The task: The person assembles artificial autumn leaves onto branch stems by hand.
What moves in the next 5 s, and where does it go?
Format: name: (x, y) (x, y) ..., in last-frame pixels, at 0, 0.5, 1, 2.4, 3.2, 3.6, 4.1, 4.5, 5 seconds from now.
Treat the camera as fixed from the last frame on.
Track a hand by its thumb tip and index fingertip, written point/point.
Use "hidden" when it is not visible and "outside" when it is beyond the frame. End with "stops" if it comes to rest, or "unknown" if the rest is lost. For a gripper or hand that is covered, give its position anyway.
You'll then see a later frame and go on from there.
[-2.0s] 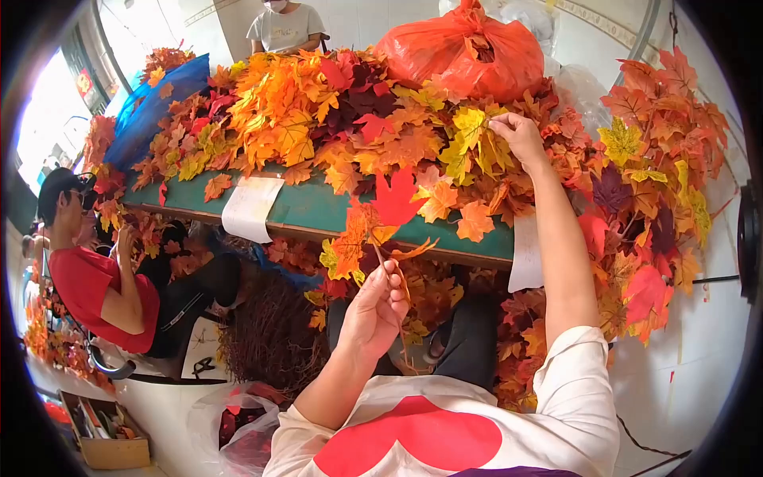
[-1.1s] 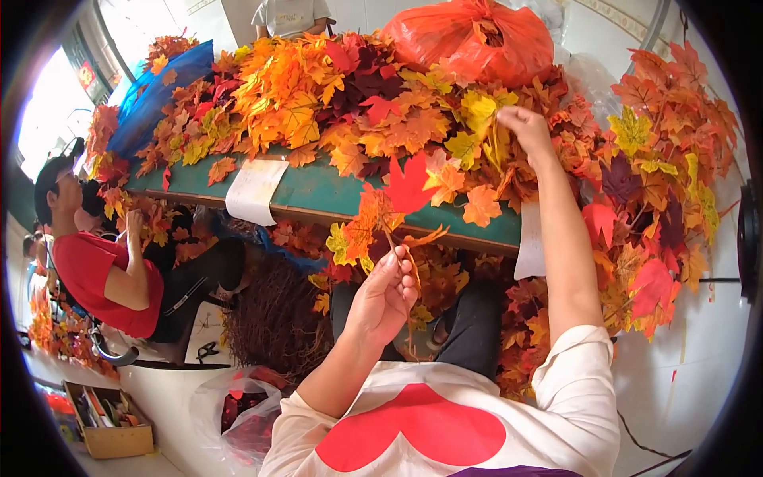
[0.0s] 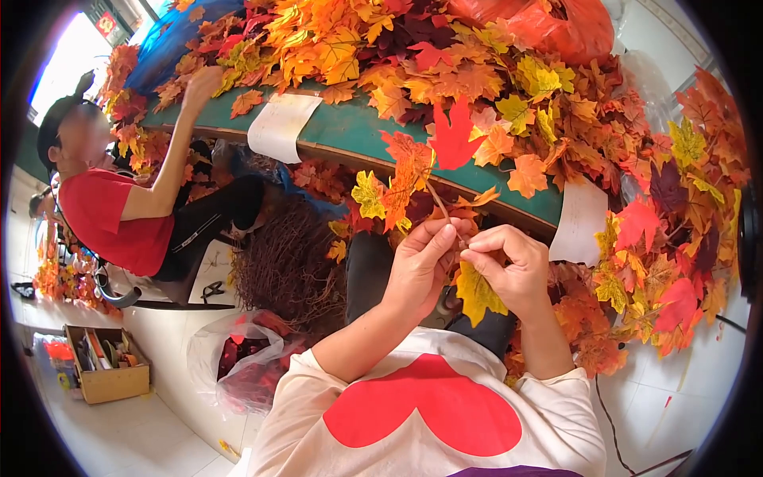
branch stem with autumn leaves: (432, 194) (436, 199) (433, 199) (443, 210) (454, 214) (447, 223) (458, 220) (459, 229) (426, 219)
yellow speckled leaf sprig: (478, 292) (476, 287) (475, 291) (475, 301) (461, 268) (450, 233) (481, 169) (469, 166) (401, 169)
left hand: (448, 227)/(456, 220) (447, 237)/(456, 229) (452, 237)/(458, 229) (459, 255)/(461, 240) (453, 241)/(462, 225) (453, 234)/(462, 226) (458, 248)/(469, 243) (454, 298)/(461, 289) (416, 238)/(423, 226)
right hand: (468, 254)/(480, 249) (477, 253)/(486, 236) (472, 256)/(484, 239) (477, 260)/(484, 255) (488, 245)/(481, 235) (482, 247)/(478, 224) (479, 202)/(478, 192) (467, 205)/(466, 189) (476, 189)/(475, 173)

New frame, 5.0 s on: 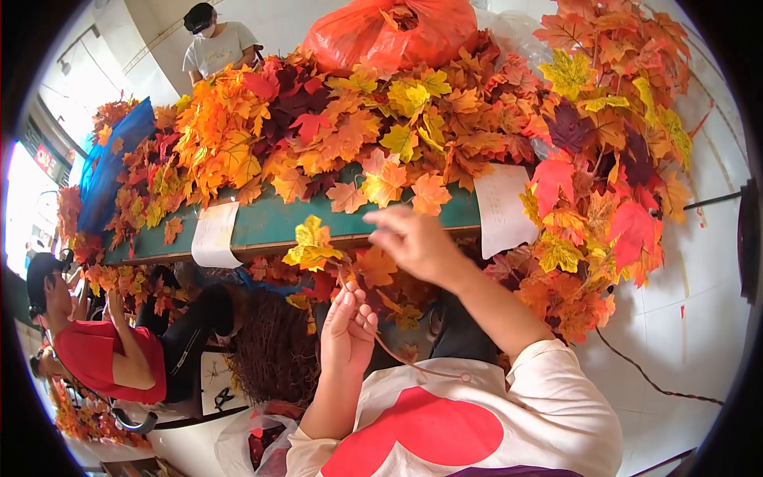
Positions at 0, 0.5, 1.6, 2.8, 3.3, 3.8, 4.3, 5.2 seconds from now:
branch stem with autumn leaves: (349, 277) (353, 264) (353, 259) (362, 277) (369, 274) (386, 277) (393, 267) (351, 274)
yellow speckled leaf sprig: (311, 244) (317, 220) (323, 218) (312, 235) (315, 229) (342, 219) (361, 207) (342, 215)
coral red leaf sprig: hidden hidden hidden (415, 320) (414, 321) (421, 329) (421, 293) (327, 308)
left hand: (347, 297)/(350, 284) (355, 281)/(360, 267) (359, 280)/(366, 266) (374, 291)/(375, 277) (381, 291)/(386, 280) (393, 297)/(401, 294) (384, 299)/(400, 289) (363, 290)/(368, 290)
right hand: (379, 233)/(374, 219) (546, 148)/(544, 143) (509, 87)/(504, 79) (398, 300)/(403, 293) (403, 298)/(408, 293) (404, 303)/(414, 297) (400, 269)/(404, 273) (439, 127)/(436, 126)

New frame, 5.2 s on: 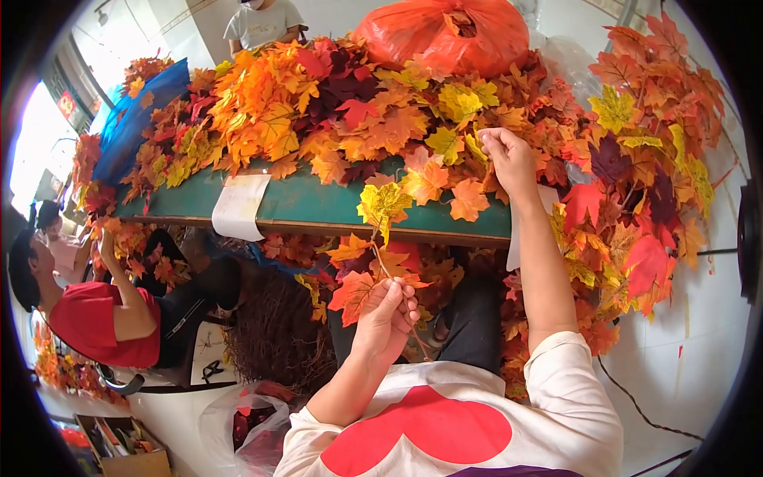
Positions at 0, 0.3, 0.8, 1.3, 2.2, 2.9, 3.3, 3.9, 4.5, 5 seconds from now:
branch stem with autumn leaves: (384, 265) (377, 266) (380, 251) (390, 264) (389, 263) (391, 262) (395, 261) (404, 273) (417, 272) (422, 269)
yellow speckled leaf sprig: (384, 205) (380, 207) (377, 203) (394, 215) (401, 226) (404, 228) (415, 231) (414, 227) (401, 244) (414, 231)
coral red leaf sprig: (354, 296) (347, 294) (348, 269) (371, 292) (388, 292) (395, 293) (401, 292) (406, 251) (417, 209) (435, 196)
small orange maple leaf: (469, 199) (456, 206) (444, 264) (437, 308) (438, 310) (440, 312) (438, 308) (436, 303) (437, 280) (434, 270)
left hand: (393, 283)/(398, 283) (387, 282)/(391, 282) (393, 262)/(395, 261) (411, 282)/(403, 285) (415, 282)/(411, 281) (416, 284)/(412, 282) (422, 285)/(416, 284) (426, 288)/(426, 268) (421, 287)/(422, 270) (428, 290)/(432, 268)
right hand: (487, 137)/(483, 136) (450, 196)/(443, 187) (446, 239)/(431, 234) (438, 288)/(436, 273) (438, 291)/(437, 281) (436, 294)/(437, 283) (443, 297)/(446, 284) (438, 280)/(436, 269) (436, 252)/(442, 244) (442, 239)/(451, 237)

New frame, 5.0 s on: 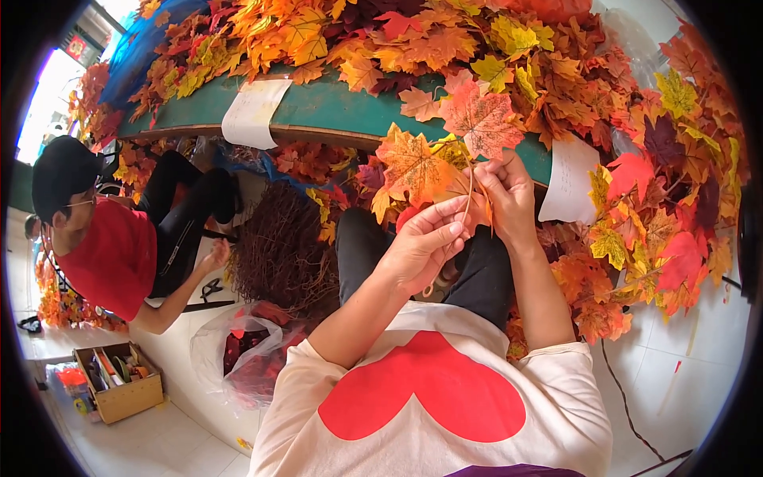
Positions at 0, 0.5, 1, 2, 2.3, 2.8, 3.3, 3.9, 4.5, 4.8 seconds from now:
branch stem with autumn leaves: (453, 197) (454, 195) (427, 193) (421, 177) (427, 175) (430, 174) (427, 156) (402, 172) (405, 176) (408, 175)
yellow speckled leaf sprig: (451, 153) (454, 156) (390, 169) (364, 166) (372, 163) (375, 163) (370, 157) (341, 181) (344, 186) (344, 187)
coral red leaf sprig: (480, 119) (480, 120) (449, 151) (451, 190) (455, 199) (460, 202) (462, 173) (443, 168) (445, 174) (449, 174)
orange veined leaf sprig: hidden hidden hidden hidden hidden (613, 68) (606, 42) (453, 247) stops
left hand: (457, 221)/(463, 198) (454, 221)/(472, 202) (439, 206)/(444, 207) (428, 199)/(436, 196) (428, 206)/(439, 200) (435, 207)/(445, 204) (438, 180)/(447, 173) (430, 198)/(437, 190) (433, 204)/(439, 196) (438, 207)/(443, 201)
right hand: (480, 168)/(490, 169) (481, 166)/(489, 167) (484, 159)/(485, 152) (627, 105)/(628, 102) (596, 91)/(608, 92) (603, 82)/(609, 76) (621, 39)/(624, 34) (455, 214)/(449, 184) (455, 218)/(454, 194) (456, 216)/(455, 194)

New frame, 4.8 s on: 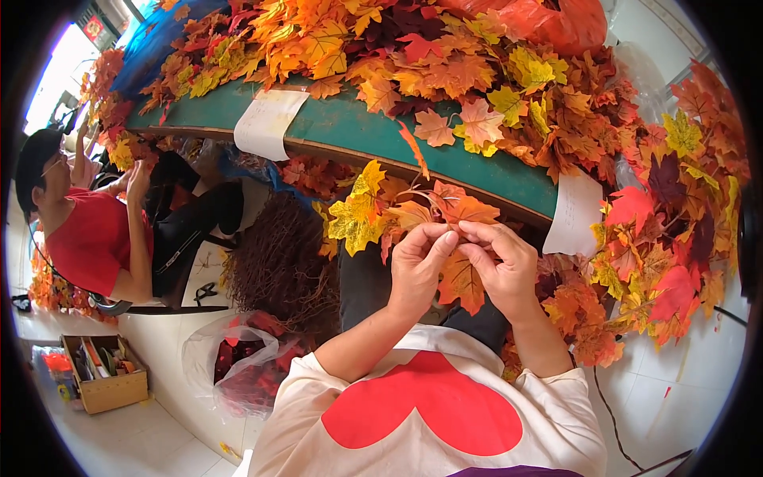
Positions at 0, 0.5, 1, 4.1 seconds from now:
branch stem with autumn leaves: (423, 203) (427, 211) (426, 221) hidden
yellow speckled leaf sprig: (359, 210) (363, 227) (357, 211) hidden
coral red leaf sprig: (463, 205) (466, 206) (470, 221) hidden
orange veined leaf sprig: (460, 281) (471, 280) (418, 171) hidden
left hand: (450, 236)/(454, 230) (455, 249)/(460, 231) (428, 212)/(428, 208) (531, 311)/(538, 306)
right hand: (467, 246)/(468, 225) (468, 243)/(467, 223) (504, 233)/(504, 224) unknown

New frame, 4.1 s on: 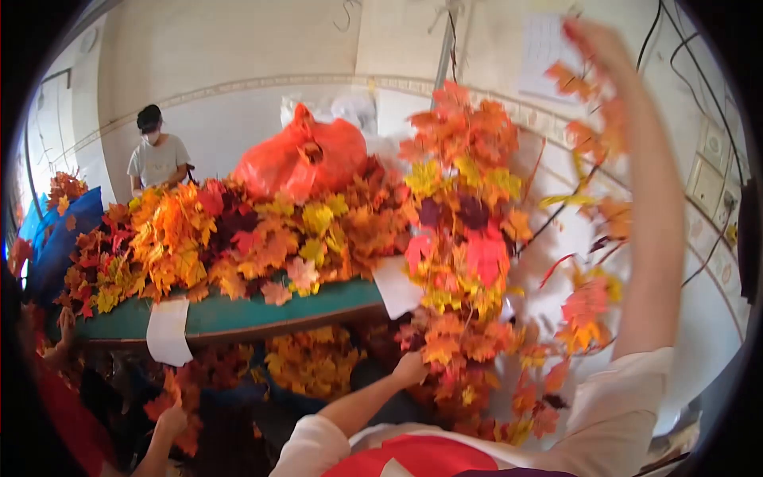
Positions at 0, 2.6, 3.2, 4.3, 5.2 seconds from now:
bunch of bare brown stems: hidden hidden (293, 458) (246, 458) (234, 450)
left hand: (429, 363)/(432, 357) (305, 466)/(299, 462) (292, 465)/(289, 466) (223, 464)/(224, 462) (181, 436)/(180, 434)
right hand: (565, 14)/(562, 22) (238, 335)/(228, 334) (232, 334)/(225, 333) (231, 341)/(229, 336) outside

